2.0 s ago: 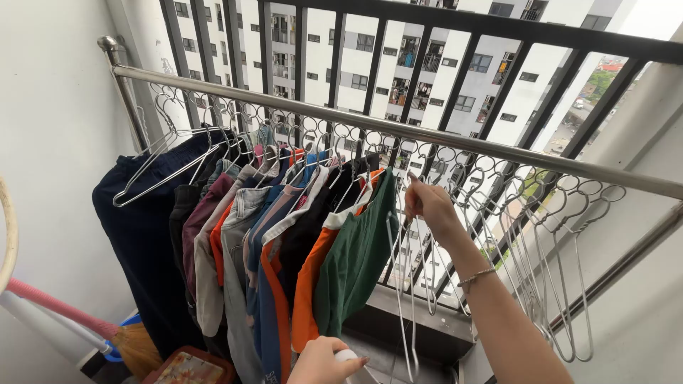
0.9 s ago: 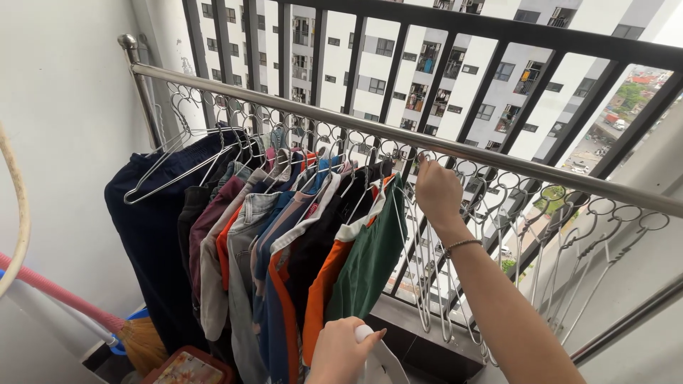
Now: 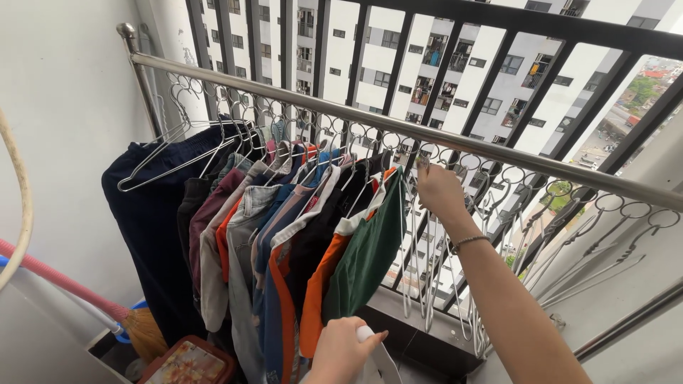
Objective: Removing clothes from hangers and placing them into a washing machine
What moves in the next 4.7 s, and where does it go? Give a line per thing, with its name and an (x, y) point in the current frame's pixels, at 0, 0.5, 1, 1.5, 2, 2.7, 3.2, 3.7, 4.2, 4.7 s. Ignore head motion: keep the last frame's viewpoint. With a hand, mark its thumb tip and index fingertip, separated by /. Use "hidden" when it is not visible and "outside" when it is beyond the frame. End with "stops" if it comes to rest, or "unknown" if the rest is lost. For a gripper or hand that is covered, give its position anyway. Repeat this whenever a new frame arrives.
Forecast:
white garment: (377, 359) outside outside outside outside outside hidden hidden hidden hidden
metal wire hanger: (410, 235) (383, 243) stops
left hand: (388, 332)/(369, 345) (353, 320)/(337, 329) (259, 367)/(257, 365) outside outside outside unknown
right hand: (418, 164)/(423, 190) outside/(390, 335) outside outside outside outside outside unknown

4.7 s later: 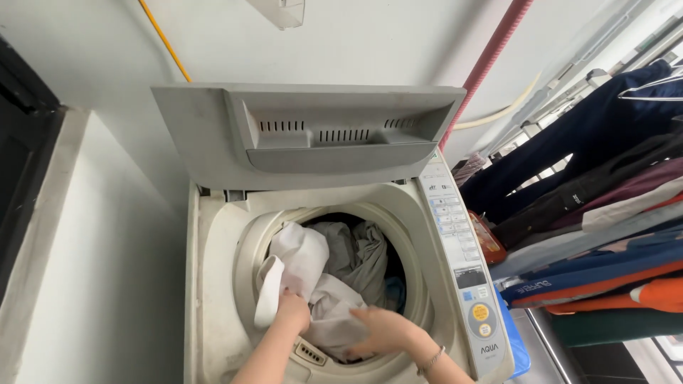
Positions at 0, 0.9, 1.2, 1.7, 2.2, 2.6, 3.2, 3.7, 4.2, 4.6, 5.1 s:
white garment: (312, 286) (312, 269) (308, 257) (329, 286) (374, 283) hidden hidden hidden hidden hidden hidden
dark green garment: (614, 326) (614, 326) (614, 326) (614, 326) (614, 326) (614, 326) (614, 326) outside outside outside outside
left hand: (302, 321)/(301, 311) (313, 293)/(304, 257) (316, 294)/(304, 264) (335, 283)/(310, 267) (507, 309)/(503, 294) outside/(657, 373) outside outside outside outside outside
right hand: (349, 355)/(352, 309) (329, 309)/(326, 284) (327, 308)/(324, 290) (354, 304)/(349, 285) (610, 362)/(593, 344) outside outside outside outside outside outside

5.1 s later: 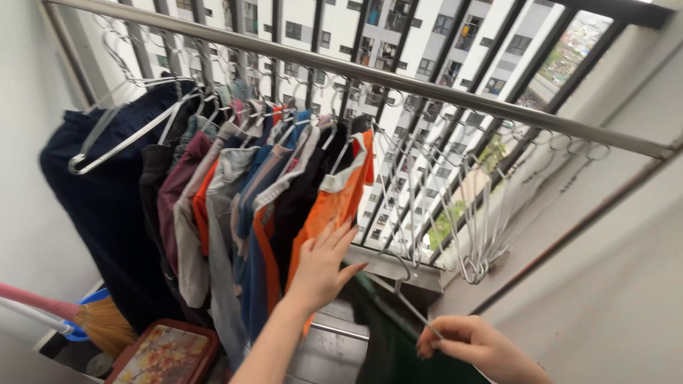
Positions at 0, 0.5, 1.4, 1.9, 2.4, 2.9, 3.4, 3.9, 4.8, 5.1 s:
dark green garment: (400, 347) outside (379, 372) (373, 360) (384, 360) (332, 360) (335, 335) (346, 305) (332, 322) (332, 352)
metal wire hanger: (400, 299) (414, 350) (446, 349) (452, 346) (497, 345) (435, 271) (403, 232) (382, 180) (372, 197) (372, 197)
left hand: (365, 263)/(356, 230) (335, 345)/(306, 360) (314, 322)/(317, 331) (314, 313)/(319, 334) (308, 317)/(317, 328) (355, 318)/(348, 337) (357, 270)/(340, 293) (345, 246)/(330, 269) (339, 245)/(326, 270) (353, 267)/(334, 295)
right hand: (434, 341)/(422, 349) (463, 368)/(452, 377) (472, 355)/(478, 380) (481, 352)/(478, 374) (509, 319)/(498, 344) (468, 284)/(458, 304) (403, 205)/(403, 234) (386, 143)/(390, 162) (399, 285)/(396, 285) (355, 325)/(350, 310)

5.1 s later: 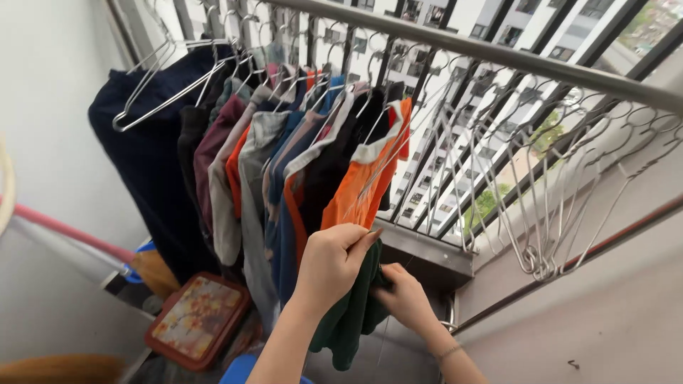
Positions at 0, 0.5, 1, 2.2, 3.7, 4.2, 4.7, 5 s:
dark green garment: (352, 315) (346, 371) outside hidden hidden hidden hidden hidden
orange shirt with white collar: (368, 176) (368, 176) (368, 176) (368, 176) (368, 176) (370, 192) (369, 194) (375, 196)
metal wire hanger: (378, 123) (378, 123) (378, 123) (378, 123) (378, 123) (378, 123) (378, 123) (394, 120)
left hand: (374, 232)/(354, 258) (367, 359)/(336, 299) outside unknown
right hand: (376, 291)/(372, 277) (357, 304)/(371, 329) outside unknown

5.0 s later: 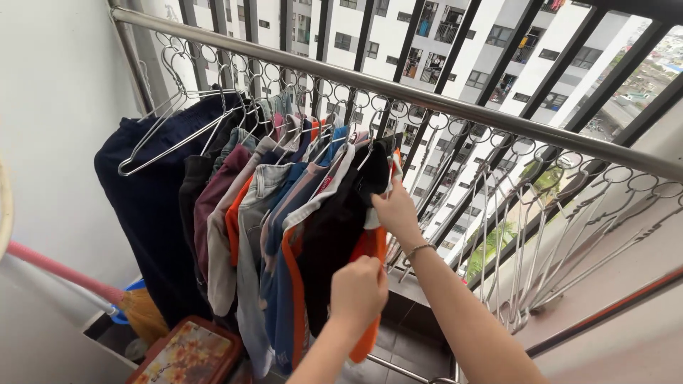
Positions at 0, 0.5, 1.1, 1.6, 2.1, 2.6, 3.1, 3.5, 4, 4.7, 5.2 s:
orange shirt with white collar: (371, 251) (381, 260) (410, 327) outside outside outside outside outside outside (362, 329) (371, 300)
metal wire hanger: (391, 179) (401, 174) (432, 260) (454, 364) outside outside outside (427, 383) (425, 305) (422, 252) (399, 208)
left hand: (381, 270)/(374, 279) (385, 265)/(380, 276) (364, 270)/(359, 257) (433, 352)/(426, 336) (378, 367)/(376, 353) (350, 372)/outside (325, 363)/outside (302, 334)/(300, 348) (356, 336)/(350, 350) (340, 293)/(337, 310) (351, 281)/(345, 293)
right hand: (375, 197)/(381, 193) (398, 179)/(386, 192) (439, 276)/(439, 294) outside outside outside outside outside (480, 311)/(483, 351) (427, 194)/(434, 220) (410, 161)/(412, 176)

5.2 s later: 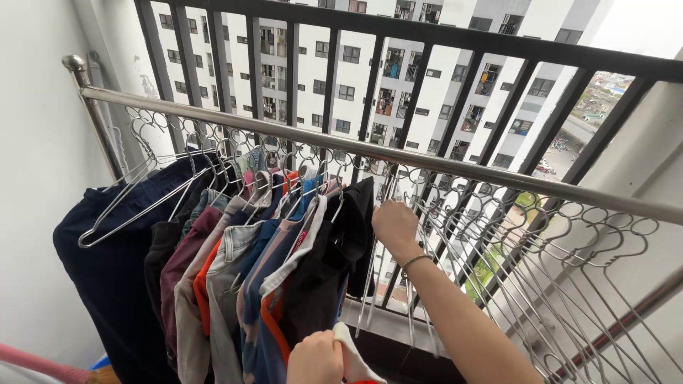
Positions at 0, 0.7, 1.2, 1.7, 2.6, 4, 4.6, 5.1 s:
orange shirt with white collar: (352, 363) (335, 374) outside outside outside hidden hidden hidden
metal wire hanger: (376, 256) (384, 263) (353, 264) (353, 264) (353, 264) hidden hidden hidden
left hand: (333, 340)/(328, 354) (325, 348)/(323, 366) (306, 352)/outside outside outside unknown
right hand: (381, 210)/(385, 224) (378, 220)/(383, 228) outside outside outside unknown

